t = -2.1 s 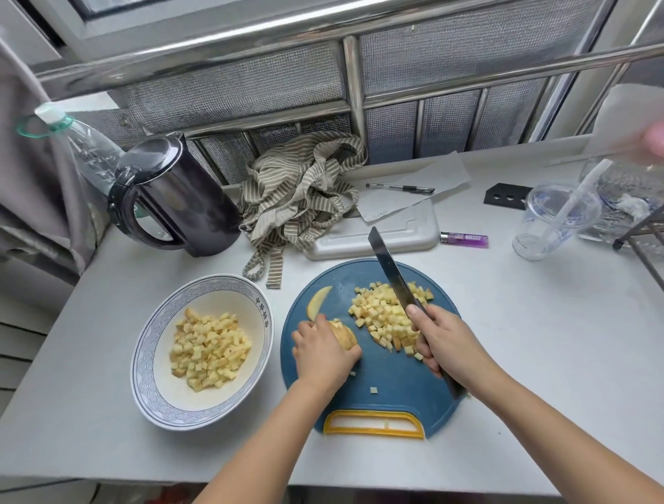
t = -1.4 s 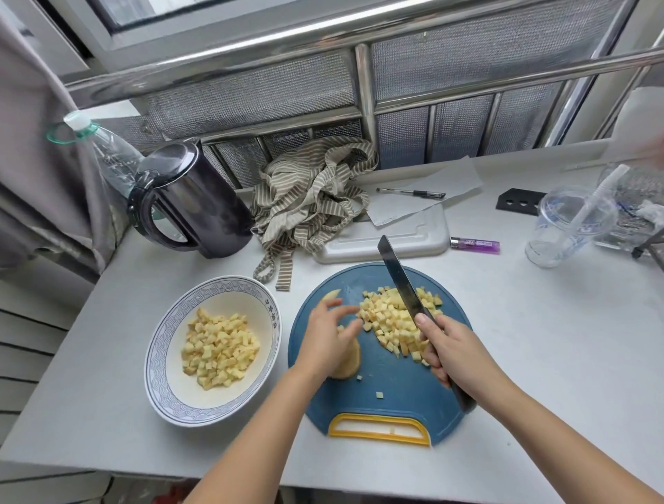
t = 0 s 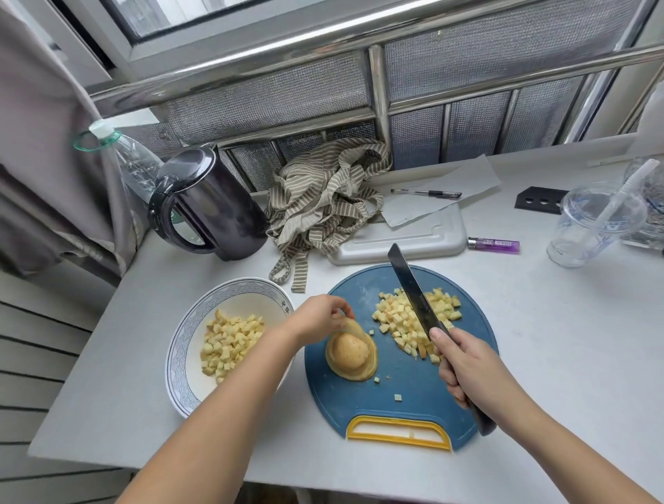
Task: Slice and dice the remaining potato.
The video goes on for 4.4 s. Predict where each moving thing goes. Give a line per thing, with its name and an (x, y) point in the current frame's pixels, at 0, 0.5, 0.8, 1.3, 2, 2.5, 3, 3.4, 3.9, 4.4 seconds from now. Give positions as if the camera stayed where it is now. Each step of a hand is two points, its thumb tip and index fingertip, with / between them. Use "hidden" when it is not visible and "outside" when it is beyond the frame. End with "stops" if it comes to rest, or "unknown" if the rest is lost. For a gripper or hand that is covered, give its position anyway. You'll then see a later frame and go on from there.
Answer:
black kitchen knife: (428, 318) (425, 317) (422, 318) (438, 317) (452, 329) (458, 330) (441, 332) (410, 348) (391, 367) (386, 370)
crescent-shaped potato slice: (345, 321) (356, 327) (357, 327) (360, 305) (350, 303) stops
left hand: (343, 320)/(350, 318) (363, 361)/(358, 321) (359, 328)/(351, 310) (351, 295)/(336, 281) (403, 367)/(397, 360) (375, 328)/(361, 325) (387, 360)/(353, 323) (380, 384)/(344, 324) (379, 367)/(337, 334) (373, 360)/(340, 334)
right hand: (429, 329)/(436, 354) (425, 326)/(433, 354) (423, 328)/(430, 353) (440, 328)/(446, 354) (455, 340)/(464, 366) (462, 343)/(472, 369) (442, 344)/(457, 369) (422, 360)/(436, 388) (400, 380)/(417, 398) (394, 382)/(413, 400)

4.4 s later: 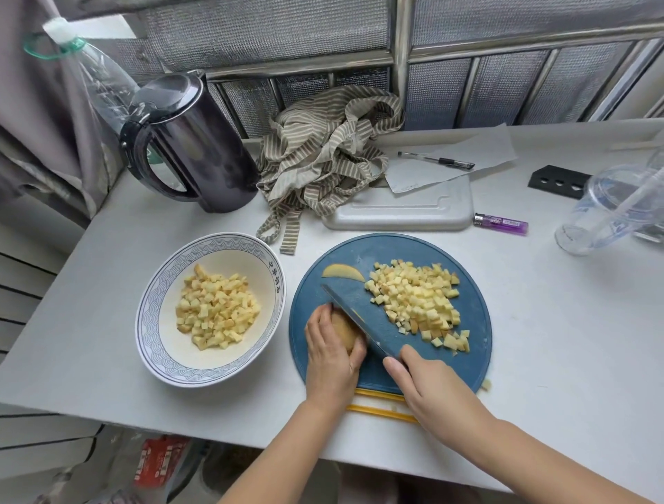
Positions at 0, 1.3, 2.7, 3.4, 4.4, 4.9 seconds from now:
black kitchen knife: (377, 344) (376, 347) (374, 337) (371, 346) (357, 328) (366, 334)
left hand: (363, 333)/(329, 302) (354, 330)/(330, 308) (347, 327)/(328, 307) (343, 328)/(324, 310) (347, 327)/(326, 308) (338, 324)/(321, 314)
right hand: (385, 357)/(401, 376) (386, 356)/(407, 386) (386, 348)/(408, 379) (380, 356)/(400, 389) (367, 337)/(386, 369) (377, 343)/(399, 377)

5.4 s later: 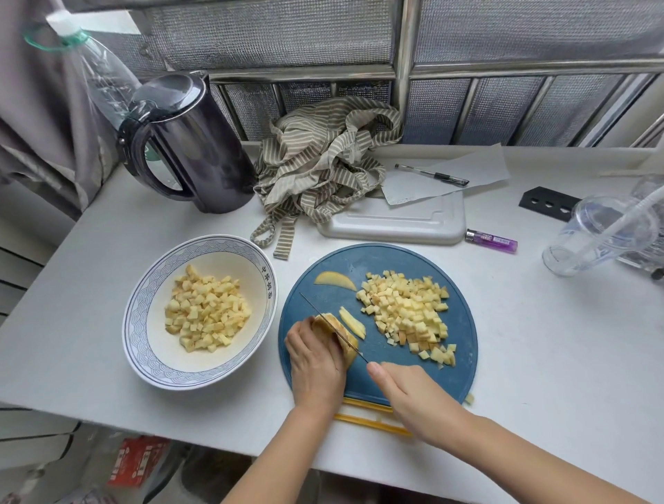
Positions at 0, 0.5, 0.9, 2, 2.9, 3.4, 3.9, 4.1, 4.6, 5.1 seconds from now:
black kitchen knife: (356, 350) (356, 347) (342, 336) (354, 356) (336, 339) (331, 335) (343, 345) (344, 347) (340, 352) (335, 346)
left hand: (327, 333)/(313, 323) (330, 335)/(311, 322) (332, 337)/(312, 322) (320, 330)/(311, 323) (325, 335)/(313, 325) (322, 333)/(311, 325) (314, 331)/(305, 323) (314, 331)/(309, 330) (316, 334)/(311, 334) (316, 334)/(313, 341)
right hand: (367, 362)/(390, 394) (365, 355)/(386, 390) (353, 343)/(369, 376) (362, 360)/(382, 398) (345, 346)/(361, 381) (343, 343)/(358, 381) (355, 348)/(375, 384) (355, 351)/(375, 390) (351, 360)/(372, 395) (345, 350)/(367, 385)

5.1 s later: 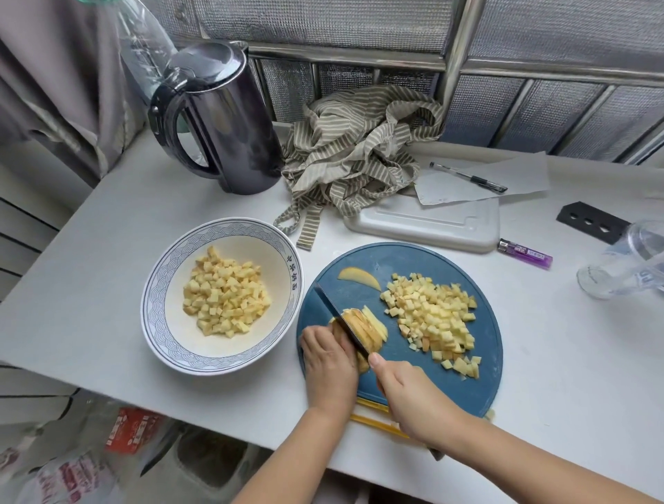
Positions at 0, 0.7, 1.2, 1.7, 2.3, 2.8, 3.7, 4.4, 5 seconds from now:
black kitchen knife: (360, 347) (362, 347) (363, 355) (362, 359) (355, 357) (351, 349) (368, 353) (358, 363) (357, 368)
left hand: (337, 331)/(334, 338) (341, 330)/(333, 331) (333, 332)/(330, 334) (332, 333)/(330, 340) (330, 338)/(329, 340) (331, 338)/(330, 340) (335, 332)/(329, 331) (334, 340)/(320, 344) (337, 342)/(330, 365)
right hand: (371, 352)/(391, 391) (370, 349)/(379, 389) (374, 358)/(386, 402) (373, 360)/(384, 403) (363, 362)/(380, 402) (358, 357)/(377, 397) (374, 354)/(383, 397) (365, 366)/(378, 409) (366, 372)/(383, 416)

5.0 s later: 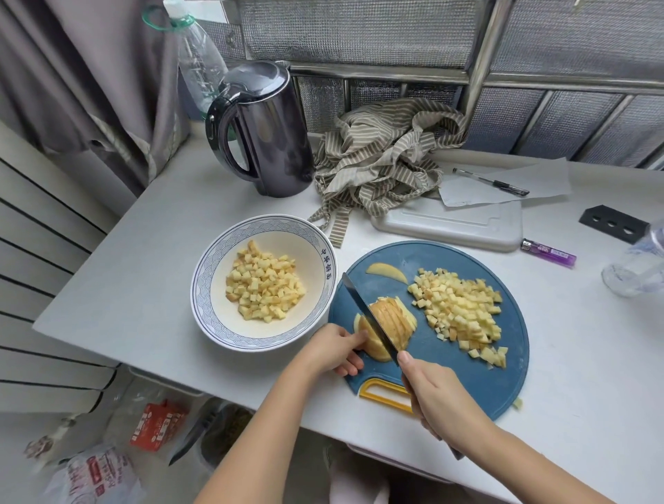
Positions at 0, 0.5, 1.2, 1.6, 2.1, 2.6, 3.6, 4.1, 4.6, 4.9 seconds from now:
black kitchen knife: (390, 347) (384, 352) (379, 346) (379, 347) (375, 348) (388, 350) (378, 361) (376, 356) (412, 324) (417, 331)
left hand: (368, 329)/(361, 350) (369, 331)/(361, 350) (365, 331)/(358, 349) (365, 330)/(358, 346) (363, 332)/(356, 346) (368, 331)/(361, 345) (361, 340)/(355, 352) (363, 340)/(355, 349) (363, 313)/(362, 319) (399, 315)/(396, 322)
right hand: (399, 350)/(415, 392) (392, 358)/(404, 399) (390, 352)/(397, 392) (386, 354)/(397, 394) (382, 353)/(390, 392) (399, 353)/(407, 394) (387, 365)/(397, 407) (386, 360)/(391, 400) (420, 332)/(442, 368) (418, 340)/(440, 362)

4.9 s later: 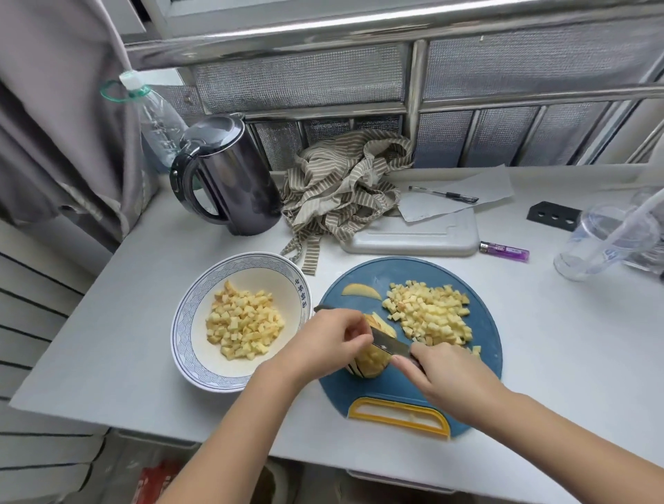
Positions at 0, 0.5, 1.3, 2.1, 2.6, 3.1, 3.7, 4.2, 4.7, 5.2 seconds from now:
black kitchen knife: (389, 344) (398, 363) (453, 328) (402, 394) (381, 400) (375, 400) (371, 395) (378, 397) (372, 396) (362, 392)
crescent-shaped potato slice: (361, 290) (361, 290) (368, 292) (339, 376) stops
left hand: (370, 332)/(369, 339) (379, 325)/(356, 342) (361, 299)/(355, 292) (335, 368)/(341, 392) (340, 373)/(338, 396) (336, 376)/(339, 391) stops
right hand: (390, 352)/(415, 371) (404, 374)/(429, 386) (464, 345)/(487, 382) (416, 399)/(442, 439) (394, 405)/(417, 444) (387, 405)/(409, 443) (381, 389)/(400, 428) (390, 397)/(412, 435) (381, 392)/(402, 433) (371, 398)/(388, 438)

